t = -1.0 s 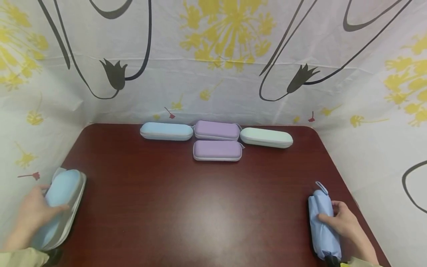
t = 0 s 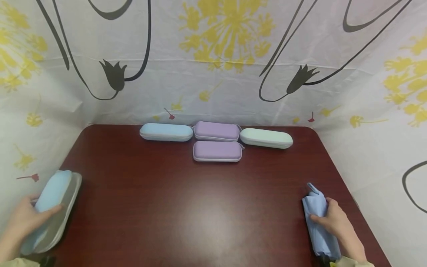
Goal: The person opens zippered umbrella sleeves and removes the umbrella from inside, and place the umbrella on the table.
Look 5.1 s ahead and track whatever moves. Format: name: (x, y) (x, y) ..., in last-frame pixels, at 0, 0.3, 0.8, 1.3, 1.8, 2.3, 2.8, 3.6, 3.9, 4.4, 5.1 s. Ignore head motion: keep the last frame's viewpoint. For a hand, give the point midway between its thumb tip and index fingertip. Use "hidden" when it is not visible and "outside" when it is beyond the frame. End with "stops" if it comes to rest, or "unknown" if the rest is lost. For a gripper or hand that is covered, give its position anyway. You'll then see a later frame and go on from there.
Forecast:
open light blue umbrella case with grey lining: (52, 212) (50, 213) (37, 215) stops
light blue zippered umbrella case: (166, 132) (166, 132) (166, 132) (166, 132) (166, 132) (166, 132) (168, 133) (167, 135) (166, 138) (163, 148) (164, 168)
left hand: (54, 201) (49, 202) (75, 178) (133, 154) (149, 136) (157, 129) (157, 129) (159, 136) (158, 140) (153, 149) (152, 169)
right hand: (324, 208) (323, 205) (288, 185) (238, 180) (212, 171) (196, 160) (189, 148) (190, 146) (191, 148) (191, 153) (189, 166)

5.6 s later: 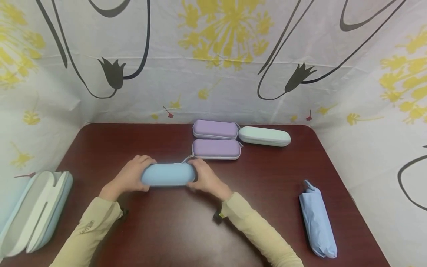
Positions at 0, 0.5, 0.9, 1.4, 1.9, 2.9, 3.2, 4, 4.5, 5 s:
light blue zippered umbrella case: (168, 175) (166, 177) (167, 177) (181, 179) (196, 181) (209, 185) stops
left hand: (157, 175) (151, 176) (147, 178) (161, 179) (176, 180) (190, 183) (192, 183) (194, 184) stops
right hand: (191, 173) (194, 176) (196, 176) (210, 179) (224, 181) (237, 185) (239, 181) (236, 175) stops

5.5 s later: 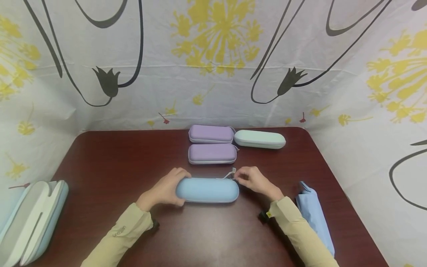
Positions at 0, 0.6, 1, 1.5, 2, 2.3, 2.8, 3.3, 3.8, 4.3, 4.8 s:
left hand: (192, 189) (191, 189) (191, 190) (191, 190) (191, 190) (191, 191) (192, 192) (191, 195) (191, 197) (191, 198) (192, 200)
right hand: (239, 179) (245, 183) (246, 187) (248, 191) (245, 198) (244, 198) (242, 200) (238, 202) (236, 201) (234, 202) (230, 202)

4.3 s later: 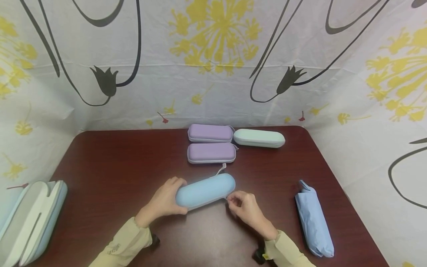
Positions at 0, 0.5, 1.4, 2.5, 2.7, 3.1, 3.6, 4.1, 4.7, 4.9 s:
light blue zippered umbrella case: (205, 192) (204, 192) (203, 193) (203, 195) (203, 195) (203, 196) (202, 199) stops
left hand: (191, 197) (191, 200) (192, 205) (193, 206) (193, 206) (195, 209) (197, 213) (201, 211) (201, 176) (204, 178)
right hand: (234, 201) (229, 202) (219, 206) (216, 209) (215, 210) (215, 212) (216, 213) (219, 213) stops

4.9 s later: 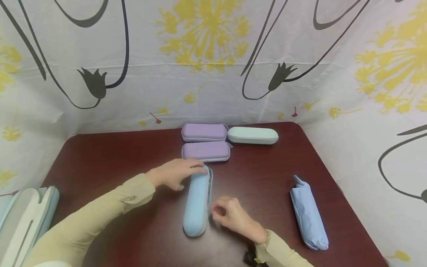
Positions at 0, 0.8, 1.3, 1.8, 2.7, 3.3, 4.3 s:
light blue zippered umbrella case: (197, 200) (198, 204) (200, 205) (202, 204) (207, 200) (211, 195) (212, 192)
left hand: (199, 178) (200, 181) (198, 183) stops
right hand: (217, 212) (219, 214) (223, 213) (227, 214) (241, 213) (247, 212) (248, 210)

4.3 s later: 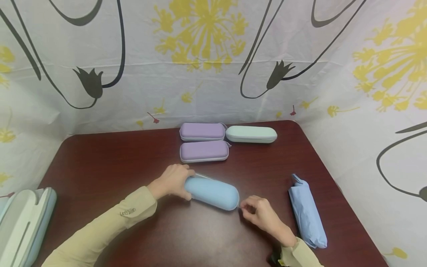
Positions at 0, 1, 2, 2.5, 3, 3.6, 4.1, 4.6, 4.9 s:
light blue zippered umbrella case: (210, 191) (212, 189) (211, 187) (211, 187) (211, 187) (211, 187) (210, 189) (208, 195) (205, 202)
right hand: (246, 209) (243, 207) (233, 205) (223, 206) (212, 207) (207, 207) (228, 186) (229, 198) (222, 214)

